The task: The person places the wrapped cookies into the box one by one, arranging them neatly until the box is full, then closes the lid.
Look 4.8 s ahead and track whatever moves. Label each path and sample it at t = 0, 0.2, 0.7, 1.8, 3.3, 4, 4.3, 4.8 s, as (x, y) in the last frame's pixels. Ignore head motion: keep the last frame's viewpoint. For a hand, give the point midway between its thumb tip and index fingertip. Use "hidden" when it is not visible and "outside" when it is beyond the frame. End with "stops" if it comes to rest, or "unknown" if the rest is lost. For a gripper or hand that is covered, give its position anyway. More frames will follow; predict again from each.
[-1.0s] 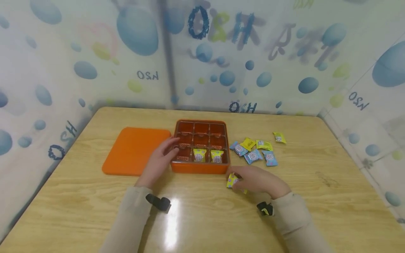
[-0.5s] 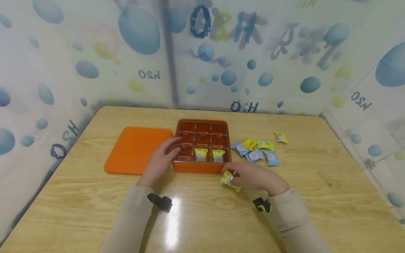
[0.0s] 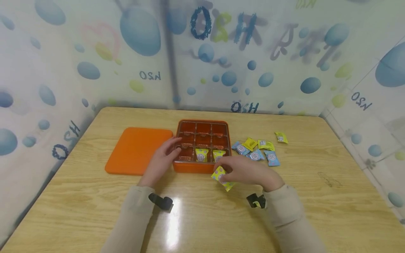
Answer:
yellow wrapped cookie: (223, 179) (215, 171) (198, 159) (190, 146) (184, 153) (183, 155) stops
right hand: (212, 175) (204, 169) (189, 153) (186, 143) (180, 152) stops

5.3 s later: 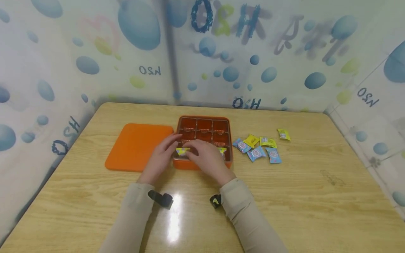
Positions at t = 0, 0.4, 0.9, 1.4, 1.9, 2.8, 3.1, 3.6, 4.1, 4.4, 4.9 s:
right hand: (181, 151) (181, 150) (181, 149) (181, 149) (182, 149) (182, 149) (182, 149) (181, 150) (184, 147) (191, 143) (218, 130)

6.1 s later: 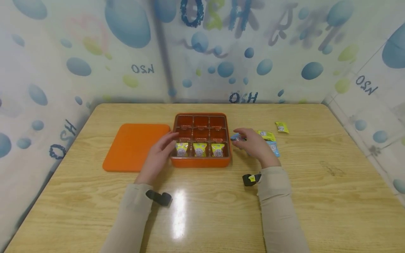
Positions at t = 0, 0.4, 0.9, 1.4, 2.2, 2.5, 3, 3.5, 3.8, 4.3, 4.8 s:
blue wrapped cookie: (237, 138) (237, 140) (236, 142) (236, 143) (237, 144) (236, 144) (237, 137) (236, 130) (228, 129) (221, 131) (217, 133)
right hand: (230, 136) (230, 138) (230, 140) (229, 141) (231, 136) (232, 136) (235, 129) (237, 123) (231, 124) (224, 127) (219, 129)

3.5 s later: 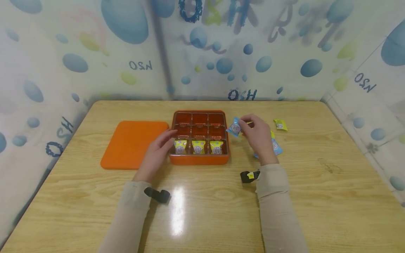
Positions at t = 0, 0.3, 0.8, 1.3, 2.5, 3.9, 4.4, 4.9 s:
blue wrapped cookie: (235, 127) (226, 126) (220, 129) (216, 131) stops
right hand: (235, 120) (229, 121) (222, 124) (218, 127) (219, 128) (215, 132) (214, 134) (214, 130)

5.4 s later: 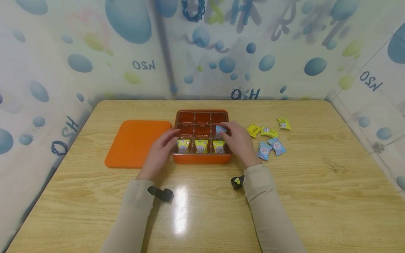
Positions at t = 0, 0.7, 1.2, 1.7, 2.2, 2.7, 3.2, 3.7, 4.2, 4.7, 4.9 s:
blue wrapped cookie: (265, 150) (265, 150) (265, 150) (265, 150) (265, 150) (262, 150) (258, 149) (251, 152) (246, 153) (240, 149) (240, 149)
right hand: (216, 128) (218, 127) (226, 122) (234, 130) (249, 137) (256, 142) (252, 143) (245, 146) (240, 147) (233, 145) (233, 145)

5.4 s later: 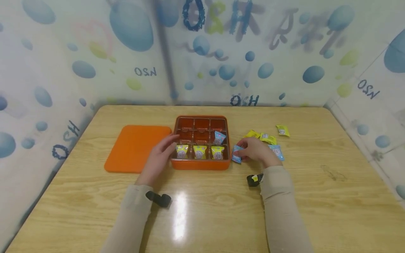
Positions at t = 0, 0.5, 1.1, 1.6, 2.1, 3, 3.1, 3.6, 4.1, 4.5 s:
blue wrapped cookie: (238, 154) (238, 151) (238, 137) (221, 133) (207, 133) (203, 138) stops
right hand: (232, 151) (235, 145) (238, 130) (224, 128) (211, 131) (204, 135) (204, 134) (202, 139) stops

